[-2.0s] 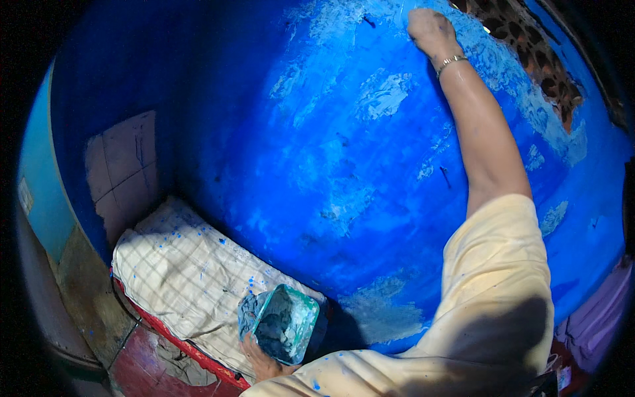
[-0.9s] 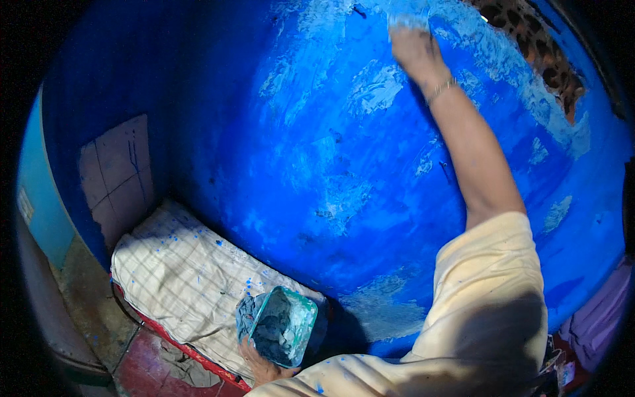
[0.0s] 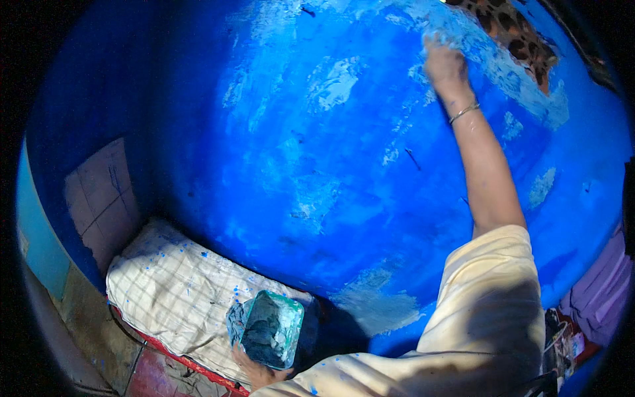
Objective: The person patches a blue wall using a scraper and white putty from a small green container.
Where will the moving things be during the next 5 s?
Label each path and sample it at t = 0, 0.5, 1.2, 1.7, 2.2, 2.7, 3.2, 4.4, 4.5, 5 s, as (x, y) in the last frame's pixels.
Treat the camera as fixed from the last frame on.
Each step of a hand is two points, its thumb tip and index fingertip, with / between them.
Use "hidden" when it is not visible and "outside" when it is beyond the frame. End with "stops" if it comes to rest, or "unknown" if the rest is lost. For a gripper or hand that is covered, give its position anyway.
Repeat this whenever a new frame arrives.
putty-smeared flat scraper: (442, 40) (394, 36) (371, 41) (354, 46) (342, 18) (306, 72) (280, 57) (275, 60) (273, 50) (339, 31)
right hand: (437, 47)/(428, 32) (414, 36)/(406, 30) outside (359, 49)/(353, 46) (345, 32)/(333, 22) (310, 77)/(308, 76) (285, 66)/(282, 64) (259, 71)/(263, 73) (276, 57)/(274, 56) (341, 43)/(328, 36)

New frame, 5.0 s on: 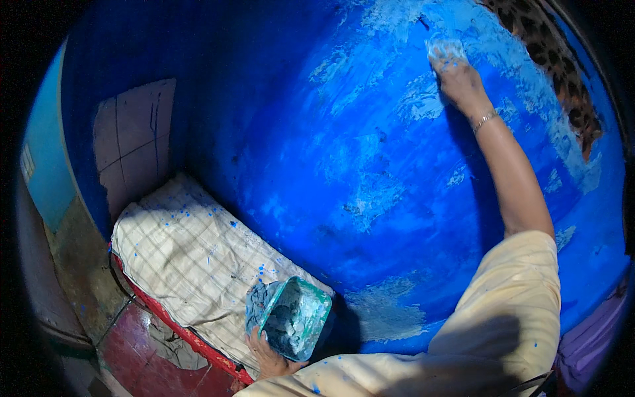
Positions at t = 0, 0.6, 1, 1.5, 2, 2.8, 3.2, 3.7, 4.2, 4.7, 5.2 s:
putty-smeared flat scraper: (444, 52) (449, 42) hidden hidden hidden (437, 83) (507, 36) (405, 107) (404, 213) (428, 308) (350, 302)
right hand: (443, 63)/(432, 52) (446, 53)/(434, 44) outside outside (353, 16)/(356, 17) (443, 82)/(455, 76) (503, 51)/(507, 45) (405, 121)/(409, 121) (404, 218)/(401, 207) (429, 309)/(428, 304) (356, 306)/(352, 296)

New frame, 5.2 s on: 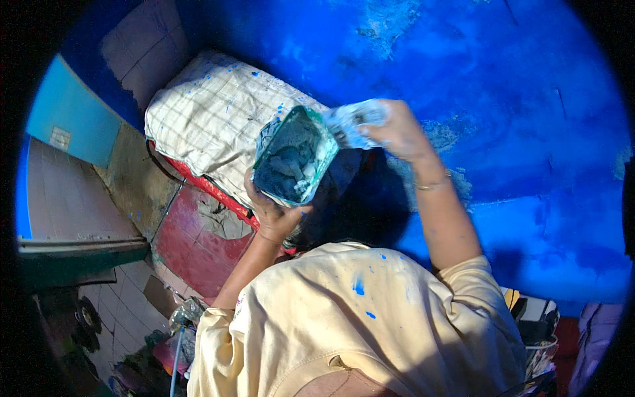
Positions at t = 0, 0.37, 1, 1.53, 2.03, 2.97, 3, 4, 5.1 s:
small green putty container: (295, 157) (302, 170) (305, 166) (303, 166) (301, 166) (303, 160) (304, 159) (303, 158) (288, 135)
putty-smeared flat scraper: (354, 124) (305, 129) (303, 156) (302, 159) (293, 147) (308, 154) (304, 161) (294, 181) (356, 118)
left hand: (314, 209)/(253, 169) (329, 211)/(276, 176) (329, 210)/(281, 175) (326, 212)/(276, 178) (322, 214)/(272, 181) (314, 210)/(281, 189) (314, 210)/(282, 189) (312, 214)/(278, 191) (295, 188)/(262, 164)
right hand: (362, 129)/(358, 118) (313, 137)/(311, 136) (314, 162)/(311, 160) (313, 162)/(301, 155) (301, 160)/(293, 157) (313, 161)/(313, 162) (311, 167)/(311, 168) (302, 185)/(302, 183) (370, 120)/(357, 106)

